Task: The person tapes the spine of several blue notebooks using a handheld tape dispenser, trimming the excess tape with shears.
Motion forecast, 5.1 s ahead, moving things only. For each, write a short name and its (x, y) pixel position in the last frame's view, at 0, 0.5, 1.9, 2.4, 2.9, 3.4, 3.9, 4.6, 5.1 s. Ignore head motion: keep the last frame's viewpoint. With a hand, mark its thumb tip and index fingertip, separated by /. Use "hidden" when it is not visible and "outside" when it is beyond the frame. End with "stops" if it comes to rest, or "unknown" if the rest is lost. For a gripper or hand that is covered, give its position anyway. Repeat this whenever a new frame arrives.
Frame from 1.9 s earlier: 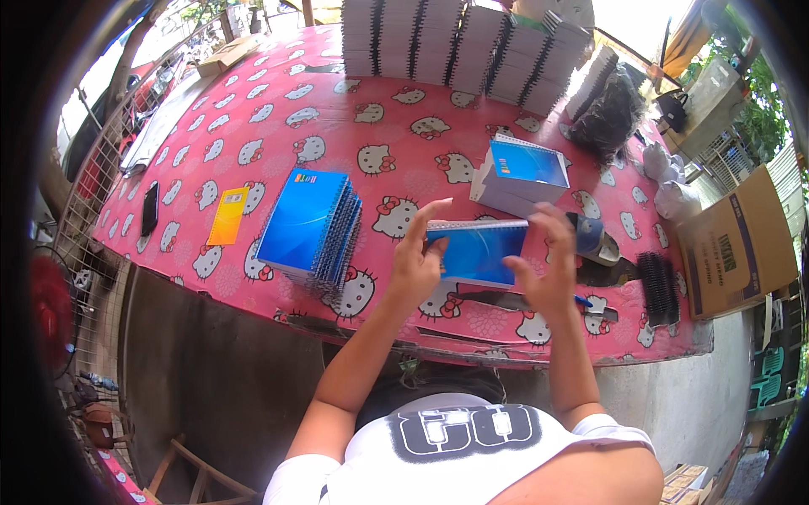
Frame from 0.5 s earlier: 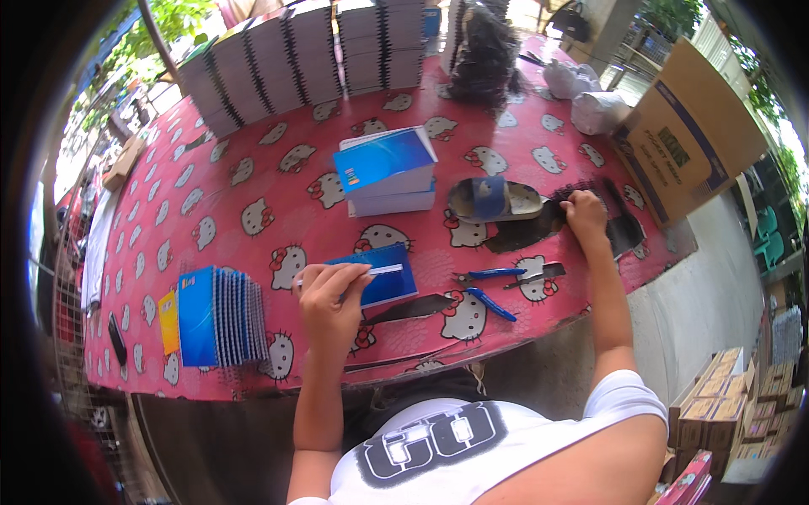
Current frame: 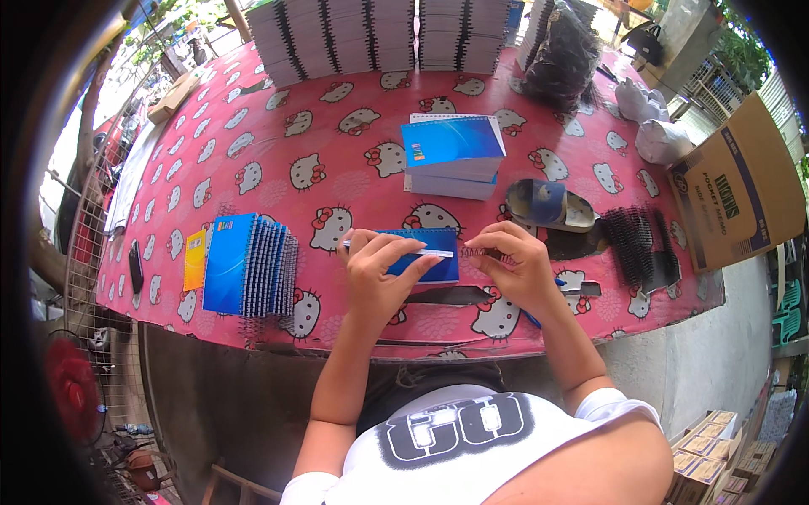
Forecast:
blue slide sandal: (550, 206) (550, 206) (564, 190) (490, 222) (451, 204) (544, 198) (534, 202) stops
blue-handled cutting pliers: (536, 316) (536, 316) (536, 316) (536, 316) (536, 316) (536, 316) (446, 313) (492, 298) (485, 319)
blue notebook: (407, 252) (409, 252) (429, 256) (440, 258) (425, 257) (403, 243) (404, 252) (227, 264) (224, 266)
blue notebook: (432, 268) (432, 268) (432, 268) (432, 268) (432, 268) (432, 268) (432, 268) (432, 268) (411, 250)
black spiral coil: (488, 254) (471, 256) (504, 270) (500, 266) (441, 257) (402, 241) (421, 254) (201, 256) (203, 258)
left hand: (432, 260)/(419, 248) (439, 259)/(423, 250) (444, 264)/(438, 242) (447, 260)/(430, 242) (393, 246)/(383, 221) (396, 250)/(384, 242) (416, 285)/(410, 276) (203, 283)/(201, 288) (200, 280)/(193, 272)
right hand: (475, 261)/(470, 243) (469, 258)/(453, 240) (577, 217)/(587, 200) (507, 233)/(503, 217) (471, 215)/(462, 197) (552, 234)/(567, 208) (459, 315)/(459, 283) (496, 288)/(501, 261) (394, 278)/(378, 264)

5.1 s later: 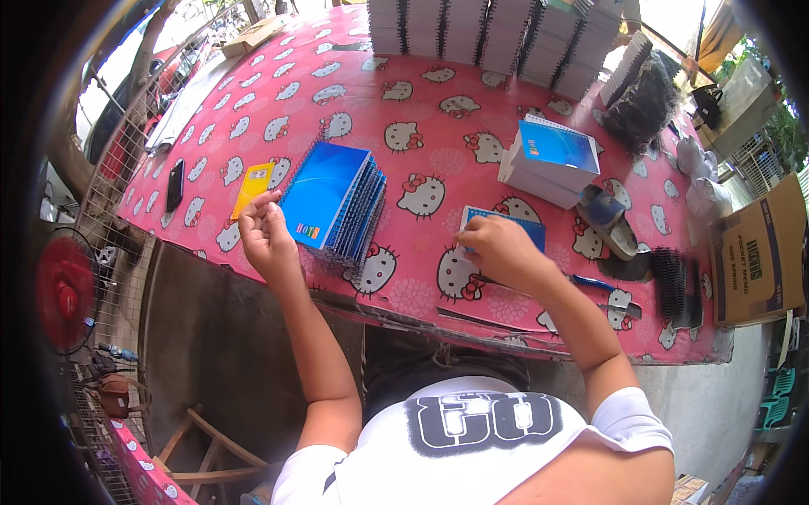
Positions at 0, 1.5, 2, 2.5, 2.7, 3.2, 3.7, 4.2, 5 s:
blue slide sandal: (608, 221) (608, 221) (608, 221) (608, 221) (608, 221) (608, 221) (608, 221) (608, 221) (595, 246)
blue notebook: (506, 234) (515, 228) (532, 229) (533, 230) (536, 233) (533, 233) (531, 233) (533, 239) (538, 247)
black spiral coil: hidden hidden (665, 262) (650, 289) (582, 258) (570, 256) (561, 255) (555, 254) (560, 265)
left hand: (269, 206)/(263, 196) (522, 240)/(520, 228) (520, 243)/(520, 228) (529, 245)/(520, 234) (528, 247)/(517, 238) (529, 248)/(519, 235) (520, 251)/(519, 236) (519, 252)/(517, 239) (533, 260)/(525, 240)
right hand: (471, 259)/(458, 242) (530, 255)/(540, 236) (659, 273)/(667, 271) (654, 256)/(658, 249) (563, 263)/(564, 246) (556, 257)/(551, 244) (540, 249)/(547, 240) (533, 246)/(542, 242) (586, 248)/(584, 222)

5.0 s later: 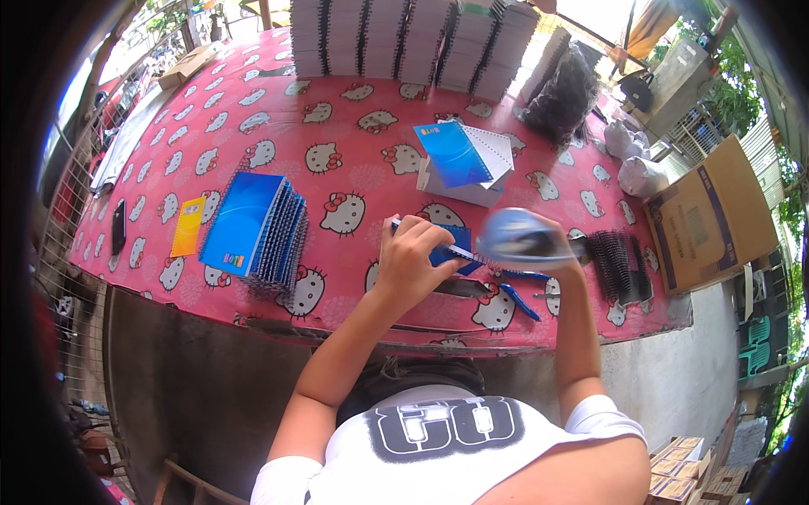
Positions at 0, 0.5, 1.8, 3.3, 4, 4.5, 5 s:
blue slide sandal: (521, 239) (478, 215) (539, 201) stops
blue notebook: (442, 245) (444, 252) (415, 253) (419, 248) (244, 215) stops
blue notebook: (459, 239) (459, 239) (459, 239) (459, 239) (459, 239) (459, 239) (431, 233)
loose blue cover sheet: (453, 153) (453, 153) (453, 153) (453, 153) (453, 153) (422, 220) (477, 141)
black spiral coil: (487, 263) (464, 250) (438, 258) (440, 244) (269, 223) stops
left hand: (458, 261)/(447, 243) (442, 249)/(428, 225) (428, 283)/(427, 274) (422, 273)/(429, 258) (188, 238)/(200, 225) (383, 235)/(381, 220) (431, 265)/(427, 249)
right hand: (513, 242)/(508, 217) (498, 238)/(495, 217) (493, 297)/(502, 277) (497, 298)/(509, 261) (267, 188)/(277, 154) (435, 245)/(423, 231) (469, 111)/(466, 100)

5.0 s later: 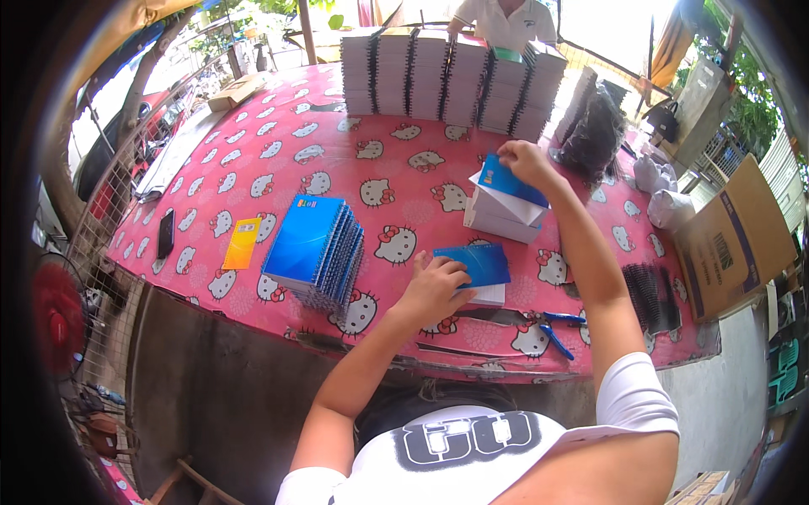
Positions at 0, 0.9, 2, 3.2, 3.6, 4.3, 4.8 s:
black spiral coil: hidden hidden hidden (556, 269) (527, 273) (496, 272) (489, 270)
left hand: (471, 297)/(467, 282) (459, 290)/(459, 274) (455, 262)/(445, 224) (482, 270)/(475, 266) (485, 269)/(475, 263) (477, 278)/(476, 264) (474, 275)/(472, 264)
right hand: (503, 154)/(499, 144) (494, 194)/(478, 183) (489, 275)/(499, 251) (539, 278)/(538, 261) (513, 277)/(511, 261) (493, 268)/(496, 263) (487, 267)/(492, 266)

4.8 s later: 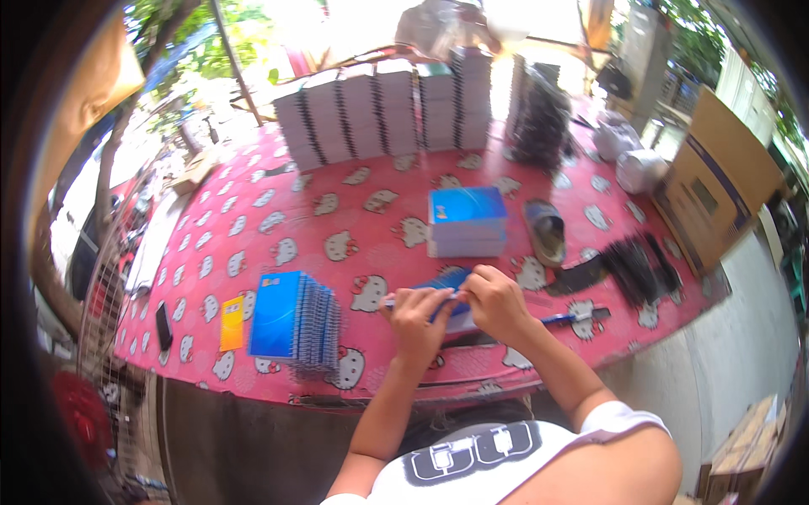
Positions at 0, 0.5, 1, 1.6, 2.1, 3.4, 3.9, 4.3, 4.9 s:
blue slide sandal: (545, 232) (550, 199) (552, 265) (481, 257) (548, 235) (543, 244) stops
blue-handled cutting pliers: (554, 321) (554, 321) (554, 321) (554, 321) (554, 321) (497, 336) (534, 328) stops
blue notebook: (430, 299) (451, 302) (459, 302) (454, 306) (448, 290) (414, 308) (275, 308) stops
blue notebook: (455, 290) (455, 290) (455, 290) (455, 290) (455, 290) (455, 290) (454, 294) (440, 308) (447, 300)
black spiral coil: (465, 295) (505, 314) (506, 310) (476, 305) (447, 284) (407, 294) (251, 300) stops
left hand: (453, 302)/(447, 293) (468, 311)/(457, 296) (476, 310)/(459, 290) (427, 302)/(417, 277) (432, 298)/(423, 285) (384, 330)/(374, 339) (242, 328)/(238, 325) (290, 354)/(258, 336) (397, 324)/(383, 310)
right hand: (462, 293)/(467, 290) (543, 229)/(552, 220) (514, 288)/(511, 273) (480, 275)/(475, 256) (560, 255)/(572, 234) (509, 344)/(504, 332) (504, 283)/(482, 269) (494, 310)/(466, 298) (431, 332)/(413, 327)

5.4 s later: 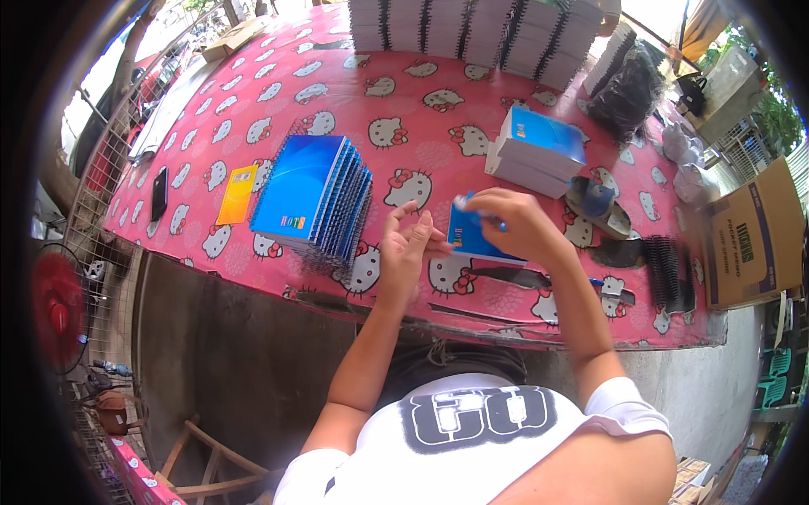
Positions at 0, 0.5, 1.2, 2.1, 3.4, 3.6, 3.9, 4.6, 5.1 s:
blue slide sandal: (598, 206) (598, 206) (598, 206) (598, 206) (598, 206) (595, 202) (622, 218) (558, 205) (612, 175)
blue notebook: (487, 229) (507, 237) (534, 224) (531, 228) (522, 234) (529, 236) (537, 241) (518, 244) (516, 242)
black spiral coil: hidden hidden (654, 253) (562, 236) (527, 245) (555, 256) (560, 259) (528, 237) (508, 226)
left hand: (433, 222)/(420, 204) (462, 235)/(479, 194) (511, 237)/(509, 227) (514, 245)/(506, 231) (506, 247)/(503, 234) (510, 248)/(506, 234) (516, 251)/(511, 229) (480, 225)/(479, 202) (475, 230)/(471, 210)
right hand: (484, 231)/(466, 218) (514, 243)/(527, 222) (644, 259)/(653, 256) (542, 247)/(542, 227) (528, 235)/(534, 236) (603, 213)/(615, 199) (596, 221)/(605, 209) (547, 222)/(548, 196) (602, 204)/(615, 192)

